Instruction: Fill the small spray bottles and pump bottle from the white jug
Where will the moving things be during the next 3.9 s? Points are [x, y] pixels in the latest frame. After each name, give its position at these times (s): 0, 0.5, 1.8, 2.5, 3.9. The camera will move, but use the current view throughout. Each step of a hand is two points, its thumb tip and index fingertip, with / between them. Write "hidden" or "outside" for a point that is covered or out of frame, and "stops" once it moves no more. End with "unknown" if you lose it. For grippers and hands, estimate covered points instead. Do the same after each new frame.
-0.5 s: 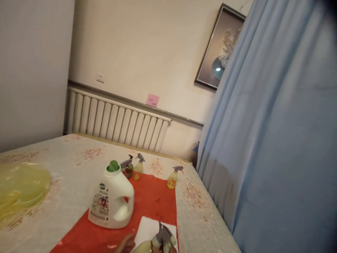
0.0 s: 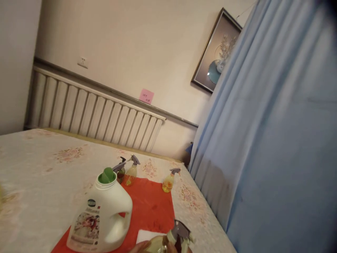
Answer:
small yellow spray bottle: hidden [143, 252] outside outside [141, 252]
gray trigger spray head with tube: hidden [172, 226] [171, 227] [165, 234] [208, 210]

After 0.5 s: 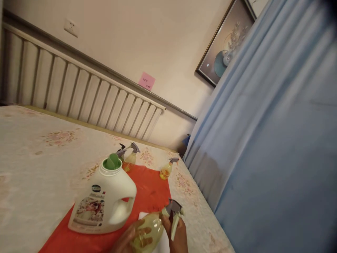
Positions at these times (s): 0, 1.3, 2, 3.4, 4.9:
small yellow spray bottle: [148, 233] [151, 233] [147, 239] [144, 233] [145, 236]
gray trigger spray head with tube: [174, 209] [174, 211] [170, 217] [209, 196] [138, 202]
right hand: [162, 213]/[161, 215] [165, 213]/[166, 212] [160, 221]/[161, 217] [198, 194]/[198, 194] [149, 235]/[148, 217]

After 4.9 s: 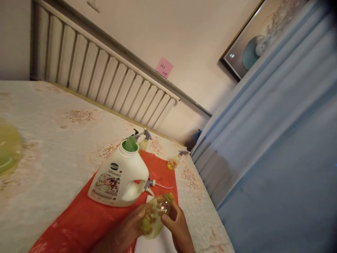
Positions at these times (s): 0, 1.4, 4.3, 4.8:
white detergent jug with green spout: [120, 177] [120, 177] [152, 148] [187, 209]
small yellow spray bottle: [155, 216] [148, 229] [142, 221] [134, 200]
left hand: [146, 208]/[157, 202] [149, 236]/[157, 209] [140, 229]/[146, 200] [135, 210]/[140, 188]
right hand: [161, 217]/[158, 200] [149, 233]/[149, 211] [167, 148]/[170, 149] [195, 193]/[198, 192]

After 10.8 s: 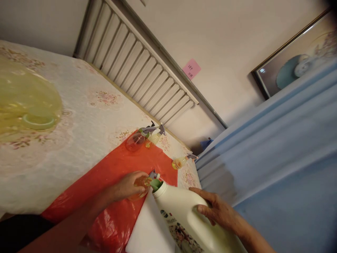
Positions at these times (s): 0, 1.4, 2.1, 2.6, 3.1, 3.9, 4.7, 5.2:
white detergent jug with green spout: [187, 217] [187, 217] [187, 217] [187, 218] [187, 218] [186, 219] [182, 184] [154, 149]
right hand: [195, 206]/[187, 190] [195, 206]/[187, 190] [195, 206]/[187, 190] [195, 206]/[187, 190] [195, 206]/[186, 190] [195, 207]/[187, 191] [197, 184]/[195, 179] [169, 153]/[168, 147]

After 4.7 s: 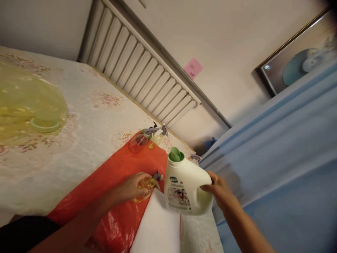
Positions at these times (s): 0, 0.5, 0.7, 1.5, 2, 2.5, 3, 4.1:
white detergent jug with green spout: [186, 186] [157, 150] [144, 149] [135, 152] stops
gray trigger spray head with tube: [157, 177] [157, 177] [157, 177] [157, 177] [157, 177] [157, 176] [159, 176] [168, 172]
right hand: [202, 186]/[200, 180] [172, 154]/[171, 148] [159, 154]/[159, 146] [156, 162]/[159, 153] [166, 172]/[168, 170] [161, 177]/[161, 175] [164, 178]/[162, 176] [160, 174]/[161, 167]

